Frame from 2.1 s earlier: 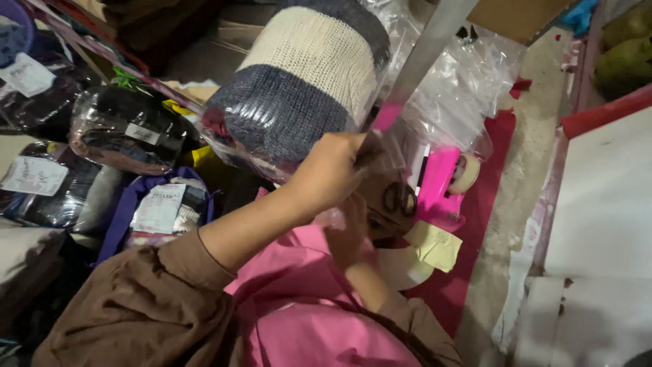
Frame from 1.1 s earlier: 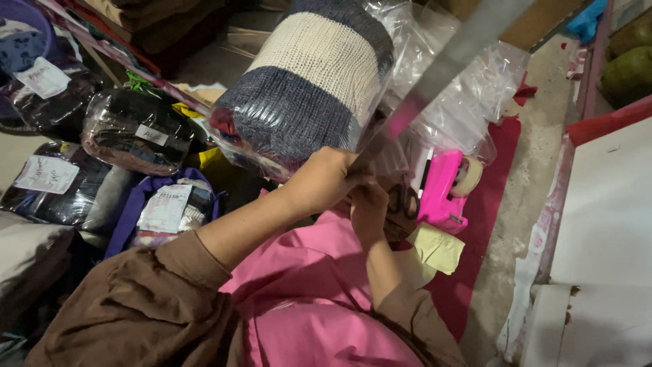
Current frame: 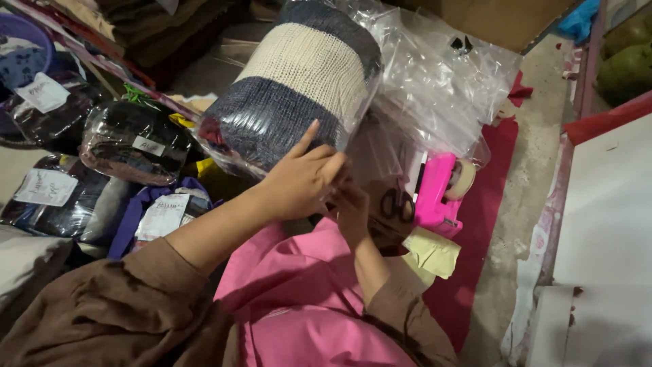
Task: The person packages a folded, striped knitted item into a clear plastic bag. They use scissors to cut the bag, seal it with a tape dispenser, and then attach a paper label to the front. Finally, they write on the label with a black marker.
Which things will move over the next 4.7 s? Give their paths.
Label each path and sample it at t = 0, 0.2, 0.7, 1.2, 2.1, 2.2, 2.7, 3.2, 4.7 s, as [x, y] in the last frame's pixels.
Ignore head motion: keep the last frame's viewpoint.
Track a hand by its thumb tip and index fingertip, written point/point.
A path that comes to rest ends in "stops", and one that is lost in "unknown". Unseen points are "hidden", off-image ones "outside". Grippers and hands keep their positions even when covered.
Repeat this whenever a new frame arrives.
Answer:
striped knitwear bundle in clear plastic bag: [293, 90] [289, 90] [305, 100] [310, 95] [312, 90] [315, 90] [306, 113] [304, 105] [297, 99]
long metal ruler: [358, 81] [353, 84] [277, 83] [237, 72] [213, 82] [214, 83] [252, 85] [265, 87] [284, 92]
left hand: [329, 208]/[340, 165] [329, 195]/[335, 156] [332, 196]/[338, 170] [331, 199]/[332, 181] [333, 195]/[331, 185] [333, 197]/[333, 185] [326, 201]/[332, 182] [328, 203]/[330, 181] [324, 195]/[338, 163]
right hand: [336, 191]/[332, 188] [331, 191]/[333, 181] [464, 223]/[463, 221] [443, 242]/[443, 237] [372, 226]/[372, 222] [347, 215]/[351, 209] [318, 195]/[323, 192] [366, 195]/[364, 187] [459, 258]/[458, 269]

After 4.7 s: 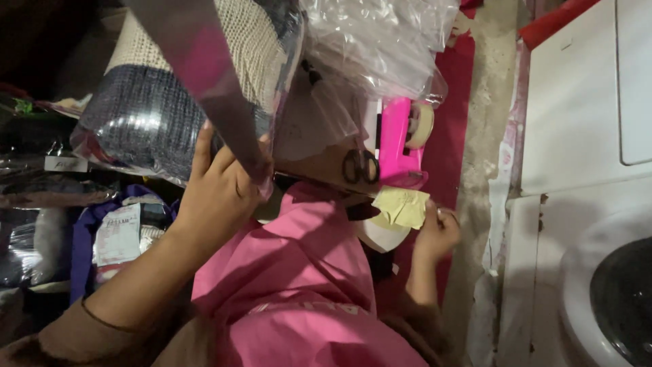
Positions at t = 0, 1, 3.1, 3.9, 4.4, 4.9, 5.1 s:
striped knitwear bundle in clear plastic bag: [188, 76] [190, 83] [263, 135] [295, 142] [286, 121] [272, 131] [270, 131]
long metal ruler: [204, 66] [205, 66] [338, 242] stops
left hand: [262, 181]/[264, 142] [257, 177]/[259, 136] [147, 171]/[190, 157] [136, 74]/[193, 77] [88, 32]/[152, 30] outside [226, 18]/outside
right hand: [429, 204]/[430, 215] [282, 182]/[280, 176] [375, 259]/[378, 252] [367, 139]/[358, 127] [380, 81]/[364, 62] [323, 21]/outside [330, 47]/outside

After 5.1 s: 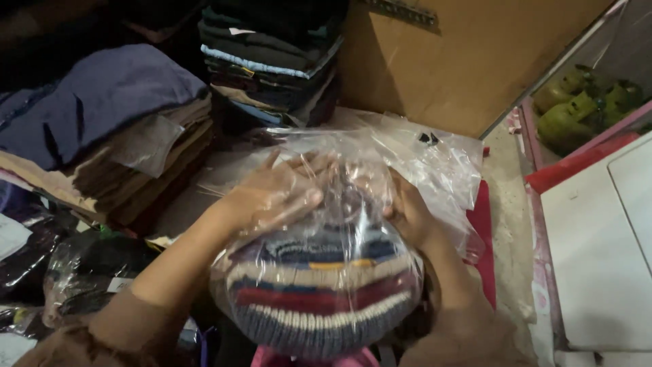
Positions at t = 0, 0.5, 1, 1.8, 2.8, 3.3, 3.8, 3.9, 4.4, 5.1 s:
striped knitwear bundle in clear plastic bag: [321, 260] [325, 247] [337, 281] [331, 320] [326, 322] [320, 311] [325, 269] [318, 266] [318, 266] [322, 179]
black-handled scissors: hidden [409, 320] [409, 320] [419, 351] [463, 217] [463, 245] [513, 201] [546, 209] [489, 242] [437, 237]
clear plastic offcut: hidden hidden hidden hidden [365, 88] [361, 78] [298, 88] [253, 87] hidden hidden
left hand: [317, 199]/[334, 174] [173, 95]/[297, 103] [366, 162]/[328, 103] [401, 152]/[378, 113] [428, 137]/[419, 107] [415, 127]/[405, 97] [267, 119]/[266, 74] [225, 153]/[225, 106] [217, 300]/[185, 278] [300, 197]/[277, 153]
right hand: [385, 212]/[382, 166] [376, 153]/[370, 145] [458, 197]/[458, 205] [414, 336]/[409, 322] [465, 232]/[437, 154] [432, 231]/[415, 152] [514, 198]/[503, 160] [544, 202]/[538, 188] [476, 229]/[490, 238] [386, 149]/[389, 151]

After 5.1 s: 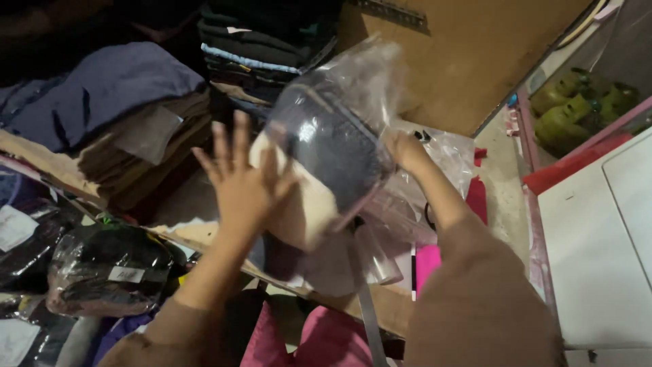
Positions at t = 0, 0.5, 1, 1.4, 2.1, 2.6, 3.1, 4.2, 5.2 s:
striped knitwear bundle in clear plastic bag: [321, 163] [292, 235] [275, 237] [271, 206] [284, 196] [282, 202] [278, 211] [273, 203] [274, 203]
long metal ruler: [365, 301] hidden hidden hidden [398, 316] [385, 245] [282, 269] [288, 274] [289, 279]
left hand: [300, 182]/[278, 139] [246, 232]/[229, 190] [219, 291]/[226, 237] [225, 259]/[232, 225] [270, 313]/[261, 304] [244, 329]/[244, 318] [206, 300]/[213, 278] [191, 287]/[202, 268] [213, 296]/[208, 277]
right hand: [384, 143]/[387, 146] [371, 365]/outside [370, 302]/[369, 258] [343, 265]/[356, 236] [417, 365]/outside [454, 354]/[460, 352] [370, 260]/[380, 255] [396, 264]/[403, 267] [390, 260]/[384, 254]

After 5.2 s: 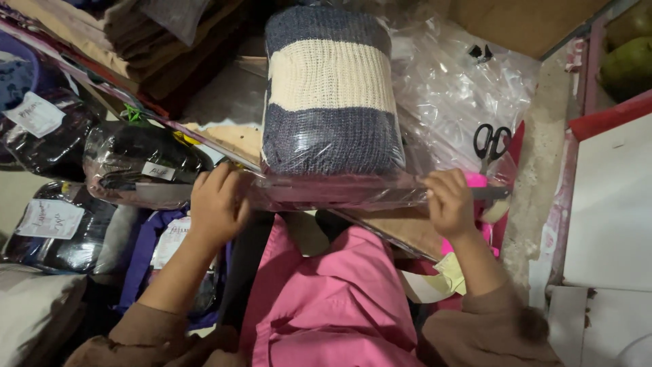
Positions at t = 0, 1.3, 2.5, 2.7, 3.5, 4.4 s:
striped knitwear bundle in clear plastic bag: [331, 97] [328, 99] [330, 116] stops
long metal ruler: [321, 193] [319, 202] [314, 216] [313, 216] [322, 213] [329, 210]
left hand: [247, 196]/[243, 177] [259, 213]/[242, 192] [281, 225]/[267, 212] [286, 224]/[271, 210] [286, 219]/[265, 214] [287, 218]/[273, 203]
right hand: [428, 188]/[424, 181] [409, 197]/[420, 186] [498, 258]/[500, 253] [494, 245]/[481, 241] [478, 271]/[477, 277] [371, 210]/[366, 229]

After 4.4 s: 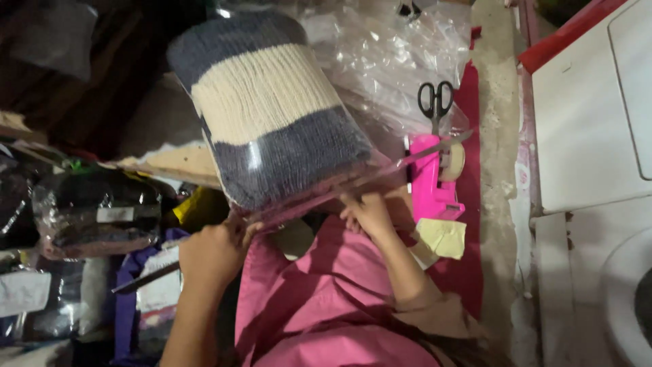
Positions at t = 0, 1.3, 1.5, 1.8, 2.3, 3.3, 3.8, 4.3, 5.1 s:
striped knitwear bundle in clear plastic bag: [273, 112] [275, 112] [274, 113] [277, 114] [285, 108] [286, 108] [285, 106] [289, 110] [284, 104]
long metal ruler: [301, 207] [314, 201] [307, 207] [311, 206] [320, 203] [327, 201] [233, 237] [241, 200] [264, 82]
left hand: [259, 227]/[242, 215] [266, 227]/[247, 216] [266, 226]/[249, 217] [267, 228]/[250, 216] [271, 223]/[257, 215] [254, 244]/[231, 230] [58, 326]/[51, 303] outside/[22, 348] [271, 236]/[271, 232]
right hand: [344, 194]/[345, 214] [468, 204]/[476, 191] [461, 221]/[464, 216] [476, 231]/[478, 244] [305, 214]/[303, 220] [411, 167]/[421, 155] [411, 167]/[410, 164] [422, 144]/[417, 127] [252, 175]/[245, 181]

